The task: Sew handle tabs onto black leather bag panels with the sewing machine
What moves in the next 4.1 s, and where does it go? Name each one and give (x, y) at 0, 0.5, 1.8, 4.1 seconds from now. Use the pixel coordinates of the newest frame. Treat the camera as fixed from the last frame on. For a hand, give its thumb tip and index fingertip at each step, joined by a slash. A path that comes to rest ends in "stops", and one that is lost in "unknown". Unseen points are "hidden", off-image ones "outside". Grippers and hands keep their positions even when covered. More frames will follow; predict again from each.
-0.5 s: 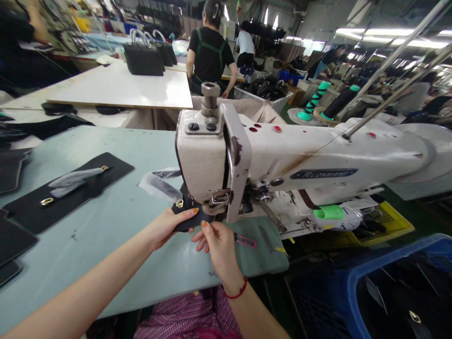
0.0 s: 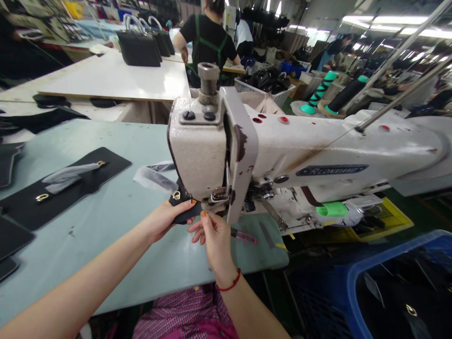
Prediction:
black leather bag panel with plastic-wrapped handle: (184, 203) (184, 202) (169, 228) (168, 227)
right hand: (204, 212)/(194, 226) (203, 210)/(193, 228) (215, 211)/(221, 232) (216, 226)/(214, 237)

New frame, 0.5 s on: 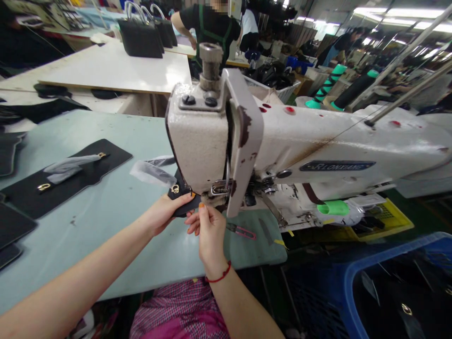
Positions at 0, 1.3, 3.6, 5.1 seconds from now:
black leather bag panel with plastic-wrapped handle: (184, 196) (168, 221) (168, 220) (159, 240)
right hand: (203, 204)/(193, 222) (215, 206)/(220, 227) (216, 221)/(213, 231) (213, 220)/(220, 238)

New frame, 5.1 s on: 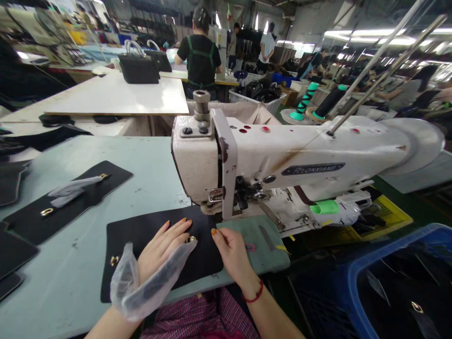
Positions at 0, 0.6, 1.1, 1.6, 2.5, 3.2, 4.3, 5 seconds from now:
black leather bag panel with plastic-wrapped handle: (162, 252) (161, 235) (164, 236) (165, 236) (156, 236) (150, 237) (179, 220) (162, 230)
left hand: (179, 247)/(190, 237) (181, 229)/(188, 223) (184, 223)/(187, 213) (185, 222)/(188, 212) (182, 227)/(189, 222) (181, 225)/(188, 221) (182, 212)/(175, 211) (205, 220)/(200, 237)
right hand: (214, 229)/(222, 246) (212, 228)/(216, 245) (212, 239)/(208, 256) (211, 241)/(209, 256) (211, 241)/(211, 260) (212, 238)/(213, 259) (208, 216)/(209, 234) (212, 218)/(208, 232)

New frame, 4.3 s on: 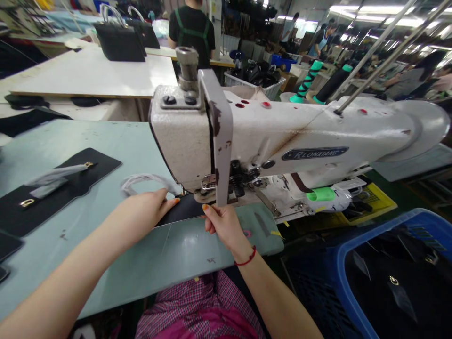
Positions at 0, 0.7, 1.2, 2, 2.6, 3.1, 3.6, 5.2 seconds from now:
black leather bag panel with plastic-wrapped handle: (173, 209) (155, 219) (156, 217) (155, 220) (154, 215) (153, 212) (153, 215) (191, 253)
left hand: (175, 201)/(169, 200) (201, 209)/(195, 225) (200, 209)/(197, 228) (202, 209)/(200, 224) (200, 201)/(199, 216) (199, 199)/(196, 213) (199, 197)/(197, 213) (206, 200)/(211, 190)
right hand: (203, 204)/(204, 222) (208, 206)/(204, 220) (210, 206)/(204, 222) (210, 212)/(209, 227) (205, 235)/(203, 249) (202, 242)/(201, 257) (203, 242)/(202, 257) (202, 213)/(209, 229)

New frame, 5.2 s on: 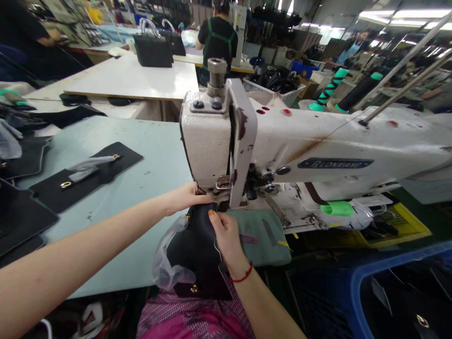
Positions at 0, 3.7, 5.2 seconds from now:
black leather bag panel with plastic-wrapped handle: (198, 250) (200, 265) (194, 239)
left hand: (217, 201)/(222, 191) (203, 221)/(199, 215) (203, 190)/(201, 182)
right hand: (212, 213)/(216, 230) (218, 235)/(228, 256) (213, 203)/(219, 225)

